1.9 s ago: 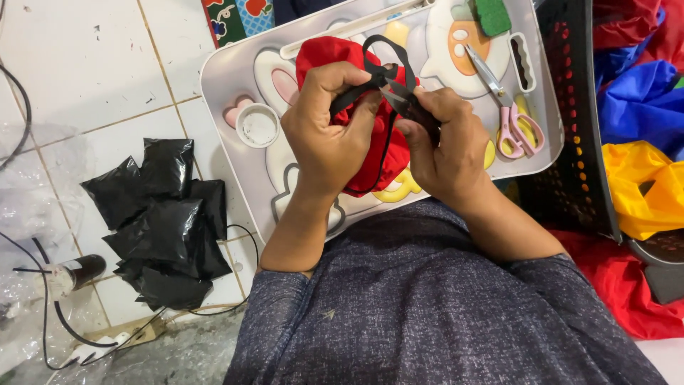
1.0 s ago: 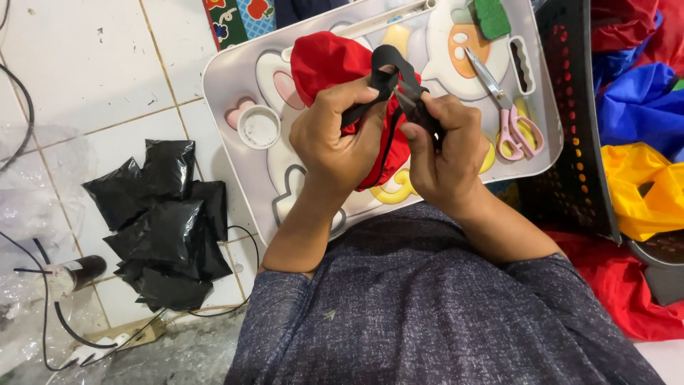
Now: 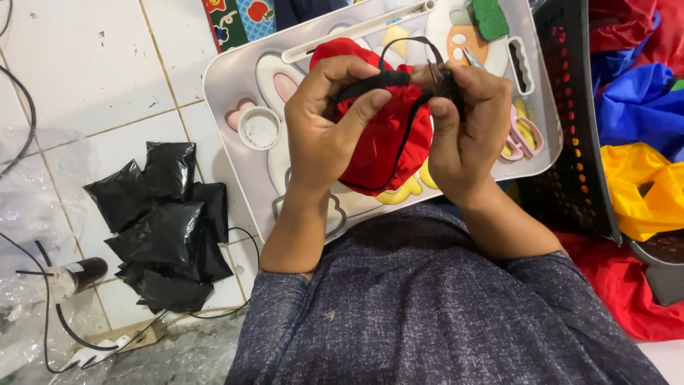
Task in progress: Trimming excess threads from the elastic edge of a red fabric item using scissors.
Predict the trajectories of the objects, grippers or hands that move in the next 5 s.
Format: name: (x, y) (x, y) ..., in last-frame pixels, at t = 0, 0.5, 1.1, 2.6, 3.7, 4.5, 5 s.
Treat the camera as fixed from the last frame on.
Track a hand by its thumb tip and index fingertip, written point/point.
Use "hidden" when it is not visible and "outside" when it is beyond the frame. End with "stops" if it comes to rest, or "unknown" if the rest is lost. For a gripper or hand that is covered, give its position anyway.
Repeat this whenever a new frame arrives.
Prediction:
red fabric cover with black elastic trim: (385, 128) (382, 131) (383, 130) (379, 122) (380, 139) (382, 139) (381, 148)
black thread snips: (445, 86) (450, 66) (432, 78) (423, 114) (428, 91) (447, 92) (422, 97)
left hand: (388, 99)/(371, 74) (383, 100)/(372, 88) (386, 99)/(369, 88) (388, 107)/(375, 108) (390, 107)/(380, 80) (394, 100)/(383, 66) (397, 111)/(394, 79)
right hand: (432, 101)/(453, 74) (442, 88)/(461, 57) (435, 107)/(439, 76) (416, 126)/(430, 103) (412, 108)/(443, 86) (441, 112)/(460, 85) (421, 105)/(437, 82)

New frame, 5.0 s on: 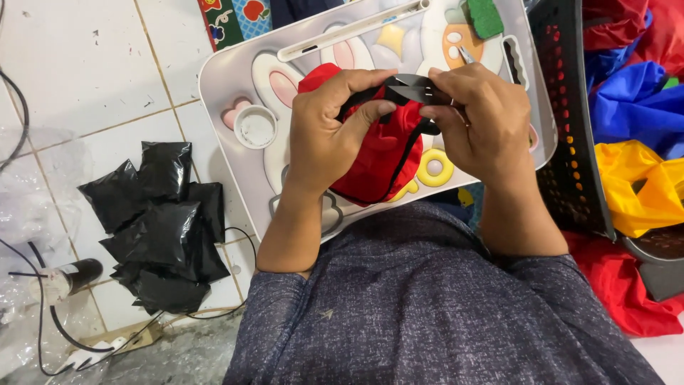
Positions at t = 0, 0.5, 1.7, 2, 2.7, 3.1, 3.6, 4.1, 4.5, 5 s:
red fabric cover with black elastic trim: (379, 144) (382, 145) (374, 157) (372, 158) (363, 148) stops
black thread snips: (421, 93) (424, 94) (438, 94) (469, 87) (405, 87) (403, 84) (406, 85) (416, 87) stops
left hand: (396, 108)/(392, 75) (395, 111)/(397, 80) (393, 115)/(399, 87) (389, 107)/(392, 78) (367, 90)/(369, 74) (377, 95)/(377, 75) (381, 95)/(378, 73) (377, 92)/(377, 79) (379, 94)/(376, 79) (379, 91)/(371, 77)
right hand: (420, 101)/(435, 78) (421, 100)/(436, 85) (432, 96)/(450, 85) (452, 90)/(485, 76) (402, 98)/(418, 72) (405, 88)/(416, 68) (407, 91)/(420, 70) (408, 99)/(432, 77) (404, 91)/(425, 79) (412, 91)/(429, 82)

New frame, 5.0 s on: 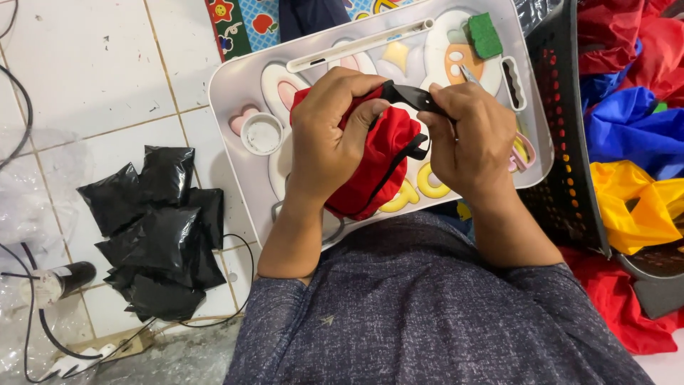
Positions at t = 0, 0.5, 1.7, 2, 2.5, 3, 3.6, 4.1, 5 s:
red fabric cover with black elastic trim: (376, 152) (377, 142) (379, 139) (375, 158) (370, 170) (372, 170) (370, 146) (374, 148) (388, 144)
black thread snips: (421, 101) (424, 98) (449, 95) (422, 104) (444, 103) (427, 109) (487, 142) (449, 121) (450, 143)
left hand: (391, 102)/(384, 89) (374, 95)/(381, 73) (387, 99)/(386, 82) (384, 96)/(392, 91) (377, 96)/(390, 90) (380, 103)/(395, 96) (366, 102)/(355, 70) (371, 108)/(365, 85) (381, 110)/(367, 116)
right hand: (419, 105)/(436, 96) (421, 107)/(434, 91) (440, 101)/(458, 89) (419, 110)/(429, 90) (432, 113)/(446, 85) (414, 118)/(432, 86) (465, 143)/(491, 112) (413, 113)/(425, 87) (406, 137)/(421, 120)

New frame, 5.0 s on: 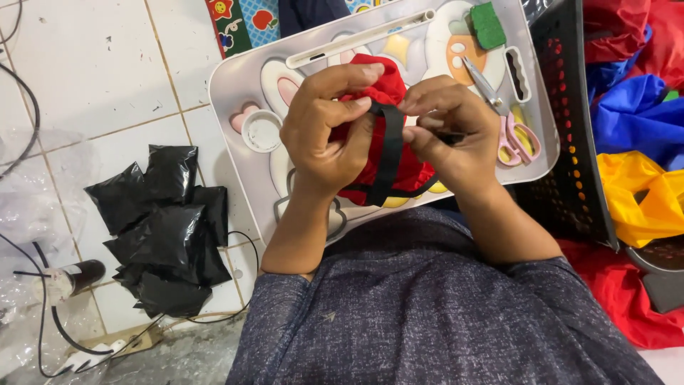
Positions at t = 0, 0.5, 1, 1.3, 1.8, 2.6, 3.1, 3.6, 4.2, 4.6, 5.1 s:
red fabric cover with black elastic trim: (385, 139) (391, 123) (390, 120) (385, 122) (389, 122) (381, 123) (385, 115) (371, 112) (340, 131) (346, 122) (330, 129)
black thread snips: (449, 137) (472, 137) (474, 144) (455, 130) (461, 132) (514, 77) (497, 108) (511, 114) (473, 112) (434, 120) (416, 136)
left hand: (376, 105)/(361, 112) (364, 107)/(366, 119) (359, 110)/(362, 123) (371, 97)/(356, 97) (399, 109)/(386, 95) (330, 98)/(325, 121) (345, 109)/(355, 100) (286, 101)/(288, 112) (251, 128)/(246, 127) (312, 158)/(303, 152) (305, 141)/(316, 147)
right hand: (404, 132)/(418, 114) (444, 94)/(450, 100) (442, 102)/(452, 113) (418, 107)/(429, 98) (415, 109)/(423, 97) (474, 88)/(471, 94) (439, 100)/(451, 81) (443, 112)/(462, 99) (418, 120)/(428, 102) (388, 124)/(399, 108) (375, 139)/(384, 129)

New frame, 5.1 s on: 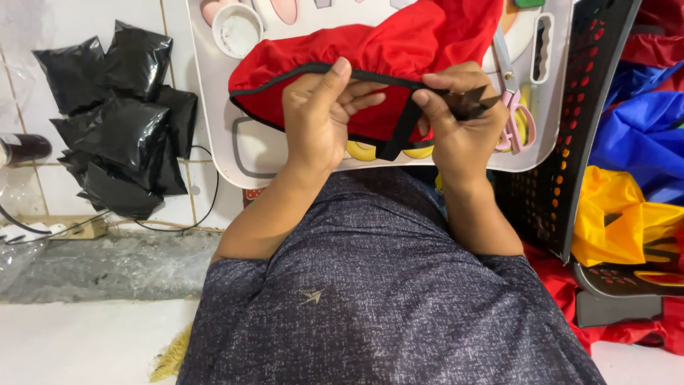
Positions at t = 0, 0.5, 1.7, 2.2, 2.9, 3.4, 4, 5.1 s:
red fabric cover with black elastic trim: (374, 64) (363, 72) (363, 78) (383, 78) (382, 84) (369, 87) (352, 82) (345, 74)
black thread snips: (468, 104) (503, 93) (440, 115) (468, 83) (513, 57) (472, 61) (396, 103) (469, 101)
left hand: (342, 70)/(352, 82) (279, 71)/(288, 112) (352, 129)/(316, 116) (289, 96)/(286, 109) (264, 85)/(271, 103) (300, 74)/(309, 63) (304, 78)/(308, 88) (190, 43)/(190, 74)
right hand: (418, 93)/(435, 84) (440, 87)/(453, 81) (414, 88)/(411, 81) (446, 75)/(439, 71) (485, 44)/(483, 54) (434, 43)/(435, 40) (372, 69)/(376, 69) (475, 52)/(472, 77)

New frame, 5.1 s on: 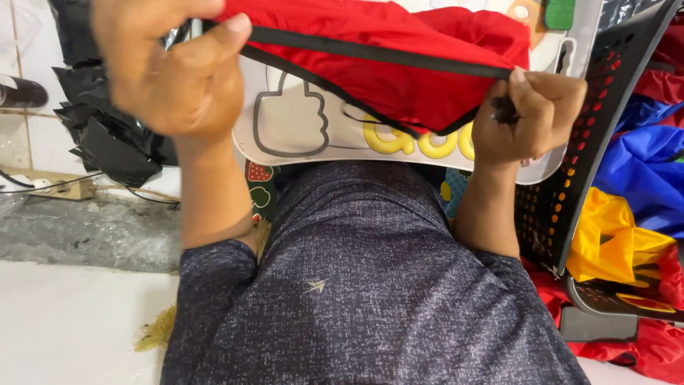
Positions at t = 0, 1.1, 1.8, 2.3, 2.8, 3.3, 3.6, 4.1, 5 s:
red fabric cover with black elastic trim: (395, 64) (389, 76) (409, 68) (459, 55) (450, 60) (430, 66) (430, 69) (421, 72) (390, 57)
black thread snips: (502, 110) (539, 75) (440, 128) (609, 130) (623, 117) (587, 81) (605, 76) (576, 69) (453, 98)
left hand: (250, 4)/(244, 38) (280, 9)/(293, 26) (403, 79)/(401, 71) (331, 1)/outside (351, 57)/(340, 38) (337, 45)/(342, 35) (342, 70)/(342, 56) (343, 60)/(334, 51) (380, 70)/(394, 78)
right hand: (515, 63)/(512, 87) (513, 58)/(505, 62) (399, 95)/(419, 64) (641, 61)/(653, 64) (641, 58)/(632, 49) (567, 45)/(564, 43) (586, 39)/(581, 38) (555, 40)/(549, 39) (411, 81)/(417, 78)

